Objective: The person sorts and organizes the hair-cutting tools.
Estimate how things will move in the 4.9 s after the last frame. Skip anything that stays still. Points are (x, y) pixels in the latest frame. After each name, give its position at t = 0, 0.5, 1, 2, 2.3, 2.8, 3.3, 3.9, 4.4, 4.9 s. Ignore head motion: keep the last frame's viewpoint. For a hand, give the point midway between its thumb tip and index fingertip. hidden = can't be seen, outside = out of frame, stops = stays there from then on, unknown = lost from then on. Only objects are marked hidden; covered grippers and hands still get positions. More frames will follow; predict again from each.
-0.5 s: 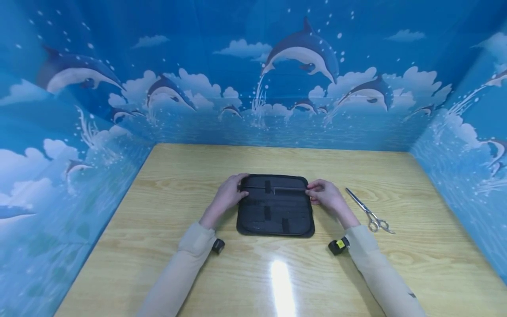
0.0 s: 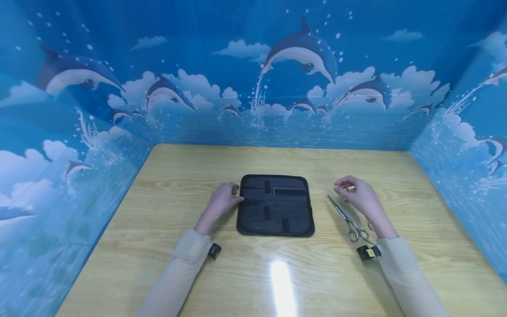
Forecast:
silver pointed hair-cutting scissors: (347, 218) (347, 218) (345, 217) (346, 212) (344, 204) (326, 186) (299, 187) (294, 191) (293, 192) (285, 185)
left hand: (240, 193) (241, 194) (241, 195) (241, 194) (241, 191) (258, 178) (273, 187) (274, 192) (274, 193) (266, 185)
right hand: (335, 187) (345, 213) (344, 219) (342, 210) (342, 200) (327, 184) (301, 184) (293, 190) stops

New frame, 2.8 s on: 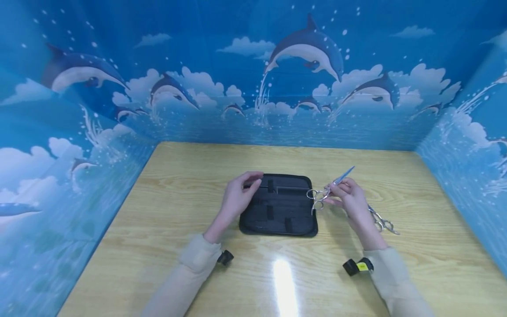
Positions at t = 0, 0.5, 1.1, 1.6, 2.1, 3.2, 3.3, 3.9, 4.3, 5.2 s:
silver pointed hair-cutting scissors: (330, 187) (302, 187) (298, 191) (297, 191) (288, 184) (250, 189) (247, 191) (238, 209) (241, 210) (243, 212)
left hand: (261, 177) (276, 187) (277, 192) (277, 192) (270, 184) (230, 184) (227, 187) (219, 201) (223, 203) (224, 210)
right hand: (331, 184) (305, 184) (297, 189) (296, 189) (295, 187) (310, 208) stops

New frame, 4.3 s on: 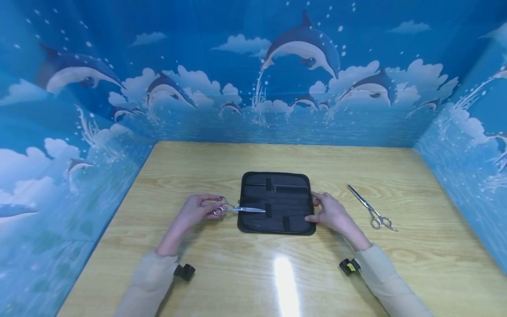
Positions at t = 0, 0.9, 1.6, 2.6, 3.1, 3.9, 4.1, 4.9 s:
silver pointed hair-cutting scissors: (238, 209) (241, 210) (249, 211) (258, 212) (261, 210) (263, 211) stops
left hand: (220, 201) (222, 208) (228, 210) (234, 211) (238, 210) (238, 212) (238, 213) (243, 212)

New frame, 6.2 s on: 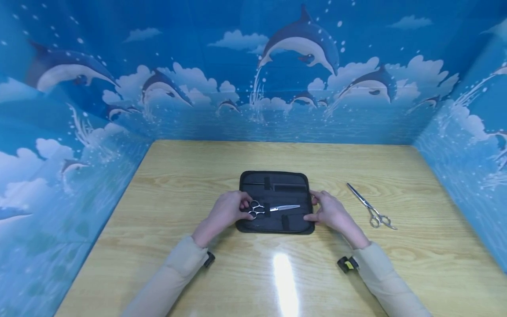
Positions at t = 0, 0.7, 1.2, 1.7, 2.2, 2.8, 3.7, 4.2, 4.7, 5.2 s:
silver thinning shears: (369, 207) (369, 207) (369, 207) (369, 207) (369, 207) (367, 207) (339, 196) (283, 206) (278, 204) (273, 192)
left hand: (252, 211) (252, 210) (251, 209) (240, 200) (240, 201) (240, 201) (244, 192) (266, 193) (258, 194) (249, 188)
right hand: (307, 204) (307, 204) (309, 201) (353, 198) (365, 208) (365, 208) (335, 195) (281, 207) (279, 201) (293, 187)

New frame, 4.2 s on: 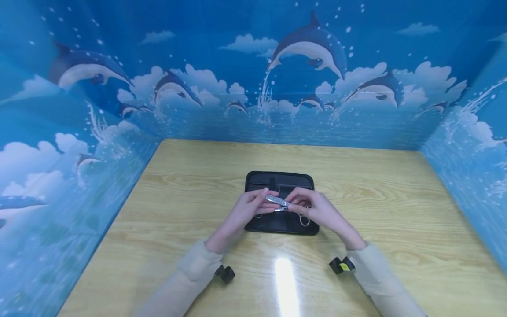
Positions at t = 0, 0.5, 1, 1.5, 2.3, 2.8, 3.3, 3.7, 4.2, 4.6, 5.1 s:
silver thinning shears: (288, 205) (284, 204) (280, 192) (283, 195) (315, 201) (326, 215) (323, 222) (323, 223) (321, 223) (316, 223) (309, 222)
left hand: (272, 192) (264, 193) (255, 188) (262, 190) (259, 193) (252, 204) (249, 212) stops
right hand: (287, 207) (284, 201) (299, 188) (302, 193) (334, 202) (347, 214) (345, 219) (341, 224) (338, 225) (333, 225) (328, 223)

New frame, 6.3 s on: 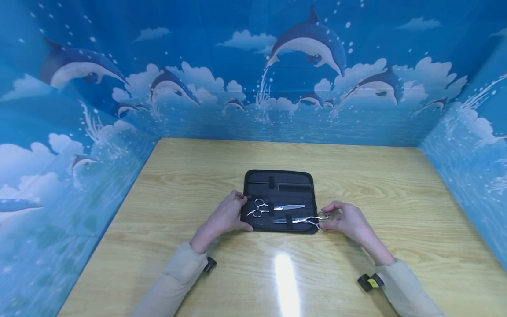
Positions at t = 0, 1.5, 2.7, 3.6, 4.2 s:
silver thinning shears: (301, 220) (294, 219) (285, 221) stops
right hand: (320, 221) (314, 218) (303, 219) (300, 218) (298, 219)

